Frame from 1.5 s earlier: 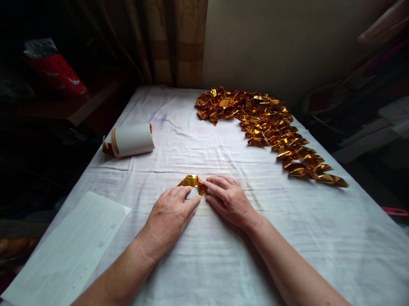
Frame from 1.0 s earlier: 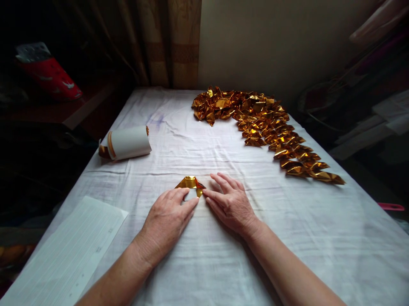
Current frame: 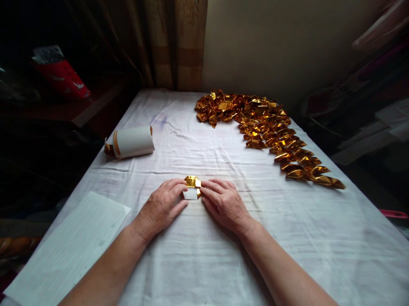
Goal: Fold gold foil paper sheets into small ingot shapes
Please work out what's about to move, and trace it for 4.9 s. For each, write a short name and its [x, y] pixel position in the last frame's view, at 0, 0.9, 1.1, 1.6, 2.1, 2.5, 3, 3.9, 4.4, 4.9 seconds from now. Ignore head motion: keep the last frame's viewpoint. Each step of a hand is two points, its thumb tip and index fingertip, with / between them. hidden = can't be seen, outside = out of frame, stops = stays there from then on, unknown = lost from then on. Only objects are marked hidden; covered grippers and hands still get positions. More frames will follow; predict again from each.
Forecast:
left hand: [184, 198]/[188, 193] [185, 191]/[185, 189] [183, 189]/[183, 189] [184, 191]/[185, 190] [184, 184]/[182, 186] [182, 183]/[182, 184] [181, 182]/[181, 184] [182, 192]/[188, 180] [186, 182]/[185, 185] [187, 184]/[187, 181]
right hand: [204, 197]/[197, 190] [200, 199]/[197, 190] [200, 196]/[196, 191] [202, 191]/[199, 191] [204, 184]/[202, 183] [207, 183]/[204, 184] [188, 200]/[187, 180] [199, 195]/[197, 178] [204, 187]/[199, 182] [208, 185]/[209, 188]

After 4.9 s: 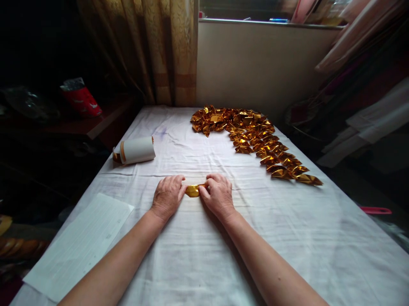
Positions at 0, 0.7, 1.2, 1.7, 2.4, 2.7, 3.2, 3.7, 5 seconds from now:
gold foil paper ingot: [193, 190] [193, 190] [194, 190] [194, 189] [194, 190] [191, 187] [191, 187] [191, 188] [187, 184]
left hand: [184, 185]/[184, 182] [193, 208]/[195, 195] [193, 207]/[195, 195] [192, 208]/[195, 196] [190, 204]/[191, 191] [184, 197]/[186, 189] [183, 192]/[183, 185] [183, 189]/[182, 187] [180, 186]/[181, 182]
right hand: [202, 186]/[204, 188] [201, 187]/[203, 186] [204, 180]/[205, 182] [203, 183]/[204, 184] [203, 183]/[204, 184] [205, 182]/[202, 180] [198, 189]/[199, 184] [201, 186]/[200, 187] [198, 185]/[195, 188]

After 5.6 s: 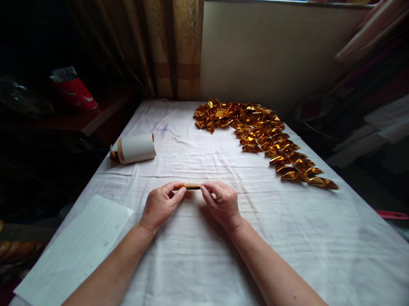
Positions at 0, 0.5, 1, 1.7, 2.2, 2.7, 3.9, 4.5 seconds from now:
left hand: [184, 189]/[184, 185] [180, 190]/[183, 185] [179, 192]/[183, 186] [182, 190]/[181, 196] [181, 190]/[181, 195] [180, 188]/[182, 194] [187, 193]/[189, 200] [184, 191]/[183, 202]

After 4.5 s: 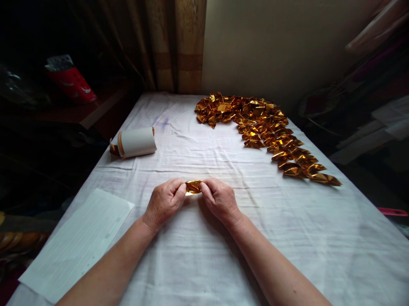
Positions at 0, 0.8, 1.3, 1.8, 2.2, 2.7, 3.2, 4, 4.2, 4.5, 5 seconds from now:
gold foil paper ingot: [193, 187] [193, 186] [209, 174] [255, 149] [258, 151] [255, 148] stops
white-backed gold foil sheet: hidden hidden hidden hidden hidden hidden hidden hidden hidden [146, 142] [171, 146]
left hand: [185, 185]/[183, 196] [183, 184]/[180, 196] [181, 181]/[177, 193] [182, 183]/[174, 194] [183, 183]/[174, 194] [182, 183]/[173, 194] [155, 166]/[155, 169] [128, 144]/[127, 148] [129, 145]/[128, 150] [128, 146]/[129, 149] [143, 155]/[134, 141]
right hand: [203, 183]/[200, 189] [203, 184]/[201, 189] [220, 174]/[216, 175] [265, 153]/[261, 153] [258, 161]/[254, 158] [252, 157]/[249, 153] [230, 162]/[227, 161] [157, 147]/[160, 145] [152, 144]/[158, 146] [155, 143]/[158, 144] [187, 151]/[183, 154]

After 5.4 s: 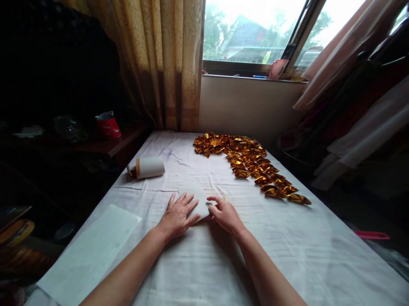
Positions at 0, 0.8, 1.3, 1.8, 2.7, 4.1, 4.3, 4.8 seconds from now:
left hand: [199, 216]/[199, 202] [187, 205]/[188, 196] [186, 206]/[186, 204] [187, 201]/[185, 197] [185, 198]/[183, 197] [191, 204]/[188, 200] stops
right hand: [211, 208]/[205, 201] [203, 203]/[203, 204] [203, 203]/[200, 200] [205, 203]/[204, 205] [206, 200]/[205, 204] [206, 198]/[204, 200] [205, 194]/[203, 197] [198, 206]/[198, 208]

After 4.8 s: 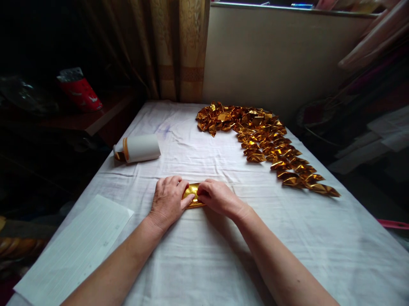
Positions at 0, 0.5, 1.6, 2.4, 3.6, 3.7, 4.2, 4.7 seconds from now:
left hand: [191, 195]/[187, 188] [195, 202]/[188, 190] [182, 205]/[187, 188] [181, 204]/[187, 187] [184, 228]/[193, 208] [184, 226]/[193, 209] [190, 208]/[190, 209] [193, 207]/[190, 206]
right hand: [200, 196]/[199, 198] [205, 202]/[206, 202] [212, 203]/[212, 203] [190, 215]/[196, 190] [192, 231]/[190, 203] [196, 231]/[194, 204] [215, 214]/[210, 206] [208, 206]/[204, 202]

